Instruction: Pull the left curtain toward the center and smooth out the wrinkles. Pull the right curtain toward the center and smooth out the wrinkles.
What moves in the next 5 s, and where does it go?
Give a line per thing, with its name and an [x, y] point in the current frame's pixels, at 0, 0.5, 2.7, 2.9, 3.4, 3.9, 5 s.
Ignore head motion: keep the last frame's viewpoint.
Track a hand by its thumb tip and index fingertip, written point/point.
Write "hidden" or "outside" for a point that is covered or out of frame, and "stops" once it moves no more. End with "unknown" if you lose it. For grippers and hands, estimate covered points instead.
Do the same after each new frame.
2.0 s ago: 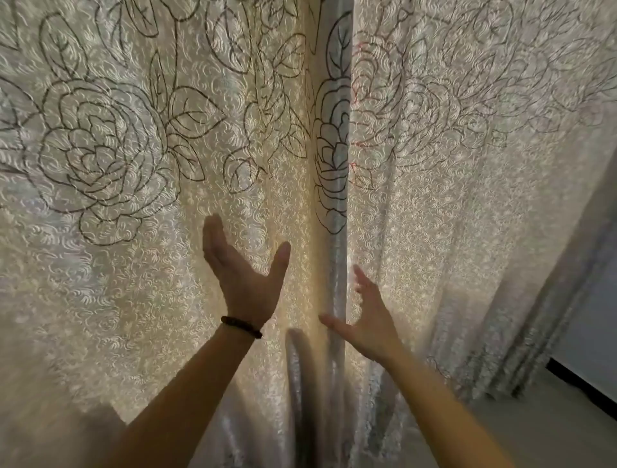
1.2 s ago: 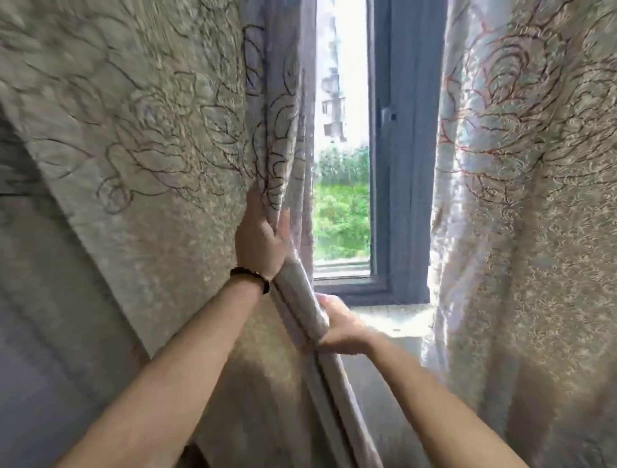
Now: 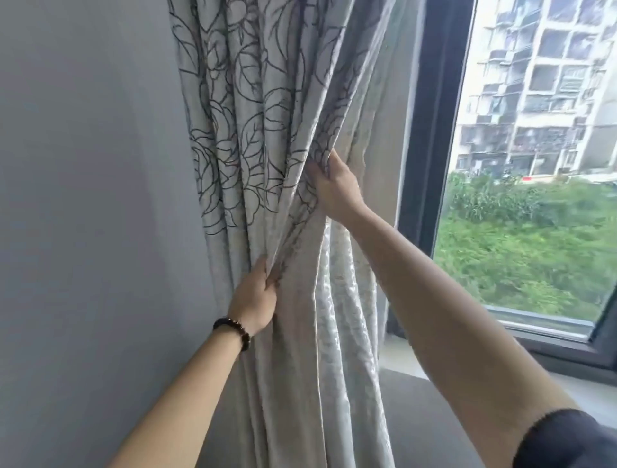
floral patterned curtain: [289, 222] [254, 220] [124, 192] [154, 196] [211, 254] [211, 254] hidden
left hand: [274, 269]/[275, 252] [251, 261]/[252, 244] [116, 233]/[109, 222] [137, 240]/[139, 240] [137, 337]/[147, 329] [193, 445]/[198, 428] outside
right hand: [309, 163]/[311, 167] [281, 154]/[292, 146] [94, 75]/[110, 60] [163, 108]/[185, 95] [229, 302]/[239, 289] outside outside

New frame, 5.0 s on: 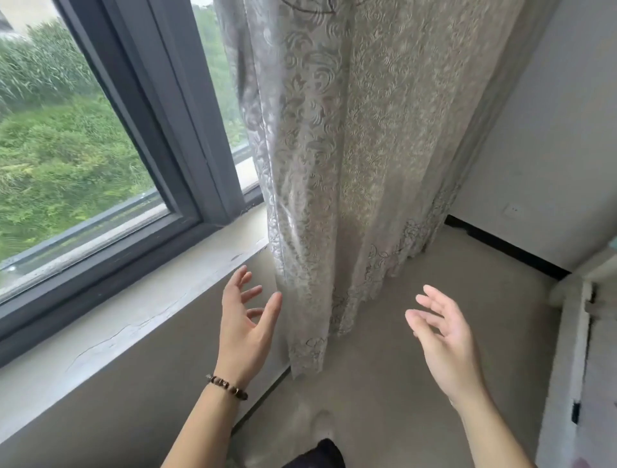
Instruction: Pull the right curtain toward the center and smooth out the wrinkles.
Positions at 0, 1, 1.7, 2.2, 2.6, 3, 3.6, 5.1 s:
floral patterned curtain: [366, 145] [430, 28] outside outside outside outside outside outside
left hand: [280, 292]/[248, 264] [370, 129]/[348, 109] outside outside outside outside outside outside
right hand: [410, 314]/[422, 286] [368, 13]/[384, 36] [347, 39]/[374, 2] [404, 52]/[413, 54] [505, 41]/[516, 33] [524, 36]/[579, 5] [496, 28]/[513, 2] outside

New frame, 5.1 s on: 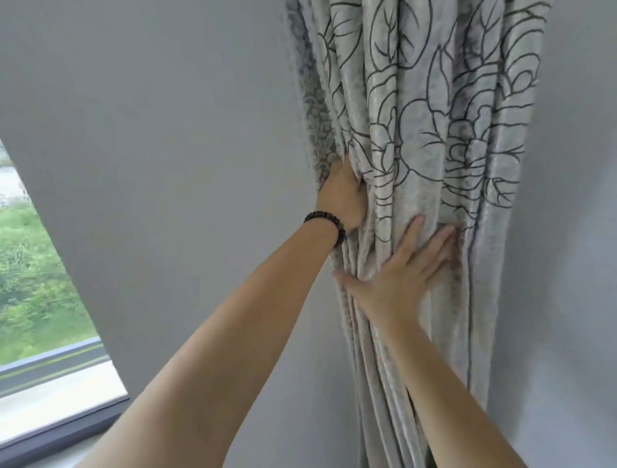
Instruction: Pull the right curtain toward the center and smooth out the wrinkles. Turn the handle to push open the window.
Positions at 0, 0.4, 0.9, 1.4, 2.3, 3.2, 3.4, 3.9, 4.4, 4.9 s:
floral patterned curtain: [415, 212] [349, 216] [455, 212] [430, 225] [336, 313] outside outside outside outside hidden
left hand: [368, 177]/[368, 160] [366, 197]/[293, 143] [468, 132]/[460, 75] [427, 146]/[398, 106] [316, 330]/[293, 316] unknown
right hand: [331, 268]/[418, 220] [324, 269]/[367, 216] [425, 259]/[460, 228] [415, 293]/[433, 251] [325, 411]/[357, 358] outside outside unknown

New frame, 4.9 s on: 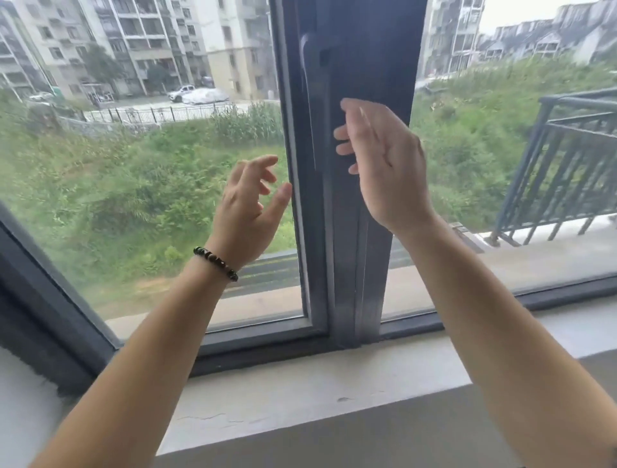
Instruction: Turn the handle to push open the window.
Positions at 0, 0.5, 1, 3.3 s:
dark-framed window with handle: [164, 154] [164, 154] [149, 138] [141, 131]
left hand: [286, 188]/[275, 164] [230, 137]/[253, 154] [244, 118]/[266, 129] [167, 131]/[134, 93]
right hand: [359, 114]/[344, 112] [325, 100]/[317, 101] [314, 87]/[315, 110] [235, 29]/[234, 54]

